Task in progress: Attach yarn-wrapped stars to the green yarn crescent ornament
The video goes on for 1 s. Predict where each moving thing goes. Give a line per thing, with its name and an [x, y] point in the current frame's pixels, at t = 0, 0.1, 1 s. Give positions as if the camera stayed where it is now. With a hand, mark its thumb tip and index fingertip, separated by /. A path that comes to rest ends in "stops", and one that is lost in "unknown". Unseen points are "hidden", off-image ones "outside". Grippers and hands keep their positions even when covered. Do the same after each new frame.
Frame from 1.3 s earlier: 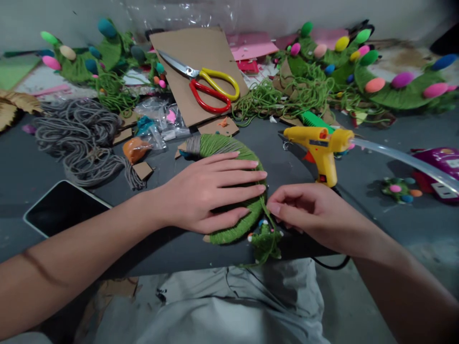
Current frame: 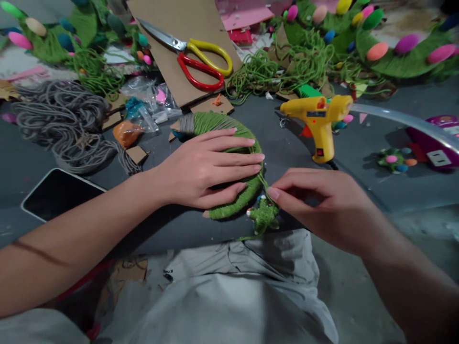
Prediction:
right hand: [269, 192]/[273, 207] [270, 194]/[276, 207] [300, 200]/[312, 219]

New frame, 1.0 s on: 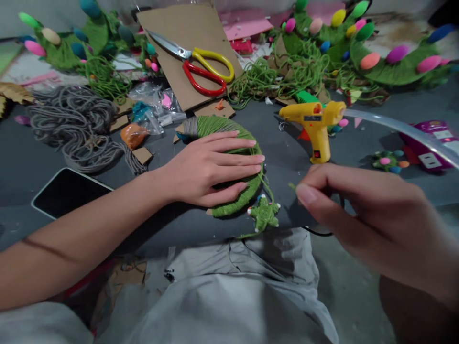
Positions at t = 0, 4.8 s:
left hand: [240, 190]/[264, 174] [234, 183]/[259, 166]

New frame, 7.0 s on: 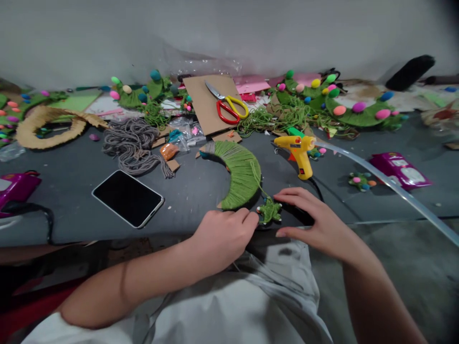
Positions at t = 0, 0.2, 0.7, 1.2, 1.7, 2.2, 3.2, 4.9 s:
yellow hot glue gun: [298, 148] [298, 148] [298, 148] [298, 148] [298, 148] [298, 148] [301, 141] [336, 196]
green yarn strand: [260, 192] [261, 191] [278, 179] [283, 172] [273, 184] [266, 188] [268, 193] [265, 188]
left hand: [251, 226]/[247, 230] [246, 224]/[246, 226] [283, 182]/[275, 193] [284, 164]/[287, 175] [277, 168]/[278, 167] [269, 184]/[278, 187] [269, 183]/[270, 193] [266, 181]/[264, 184]
right hand: [277, 232]/[274, 199] [279, 230]/[277, 198] [272, 214]/[272, 201] [277, 191]/[280, 179] [283, 187]/[287, 190] [279, 194]/[275, 189] [293, 154]/[299, 158] [313, 213]/[343, 225]

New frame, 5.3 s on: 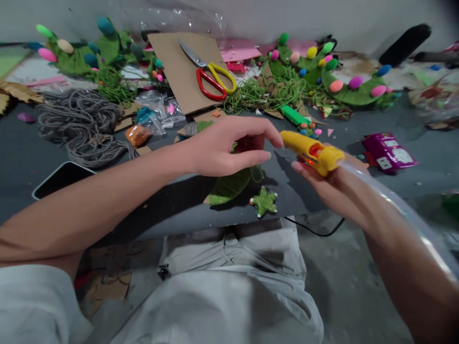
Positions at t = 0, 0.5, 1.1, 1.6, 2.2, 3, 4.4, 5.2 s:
yellow hot glue gun: [314, 153] [284, 116] [291, 112] [294, 109] [299, 116] [294, 119] [299, 114] [296, 109]
green yarn strand: [257, 175] [254, 176] [249, 177] [247, 175] [248, 173] [247, 179] hidden hidden
left hand: [271, 158]/[277, 151] [281, 156]/[251, 162] [291, 160]/[259, 171] [293, 157]/[263, 167] [274, 143]/[283, 135] [278, 173]/[286, 132] [293, 190]/[273, 188] [295, 176]/[268, 184]
right hand: [295, 162]/[296, 159] [286, 149]/[287, 123] [293, 148]/[295, 123] [294, 142]/[298, 119] [300, 146]/[303, 123] [298, 149]/[299, 126] [298, 140]/[303, 130] [294, 136]/[299, 129]

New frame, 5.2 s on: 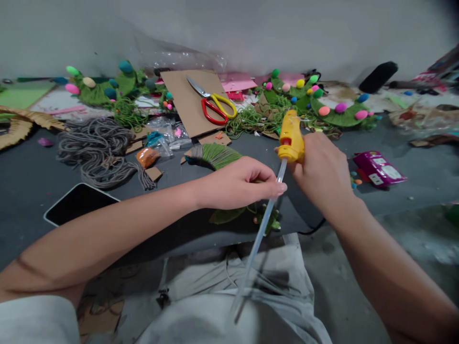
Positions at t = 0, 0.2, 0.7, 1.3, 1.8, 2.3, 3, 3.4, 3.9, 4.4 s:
yellow hot glue gun: [291, 139] [295, 138] [299, 136] [295, 136] [293, 139] [316, 141] [337, 194] [327, 201] stops
left hand: [295, 197]/[271, 204] [293, 193]/[269, 198] [292, 186]/[264, 193] [292, 187]/[266, 195] [290, 186]/[264, 196] [287, 177]/[272, 187] [266, 176]/[260, 182] [268, 184]/[262, 188] [265, 179]/[259, 184] [264, 179]/[259, 184]
right hand: [291, 157]/[295, 151] [293, 158]/[297, 146] [295, 158]/[302, 145] [292, 158]/[298, 147] [293, 161]/[297, 150] [295, 145]/[298, 157] [334, 202]/[326, 219] [321, 211]/[318, 226] [316, 211]/[314, 224] [315, 213]/[314, 225]

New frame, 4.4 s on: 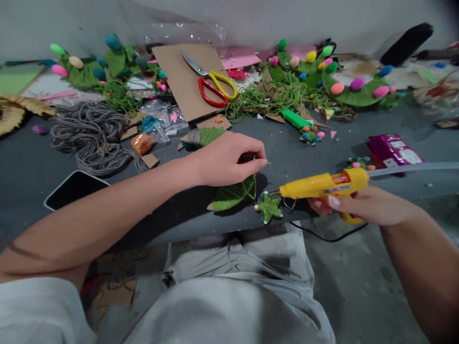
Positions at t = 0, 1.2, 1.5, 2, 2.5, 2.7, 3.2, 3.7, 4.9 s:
yellow hot glue gun: [331, 186] [331, 188] [333, 189] [332, 194] [337, 195] [338, 195] [352, 159] [326, 132] [322, 130]
left hand: [266, 164]/[259, 170] [264, 164]/[259, 170] [264, 164]/[259, 169] [265, 165]/[259, 170] [265, 167]/[259, 171] [264, 166]/[260, 171] [262, 176]/[262, 181] [265, 175]/[265, 179] [265, 172]/[266, 176]
right hand: [321, 200]/[318, 213] [321, 204]/[315, 208] [324, 206]/[317, 210] [322, 215]/[312, 211] [327, 217]/[319, 215] [327, 217]/[321, 218] [330, 168]/[320, 176] [307, 138]/[315, 153] [310, 150]/[326, 149]

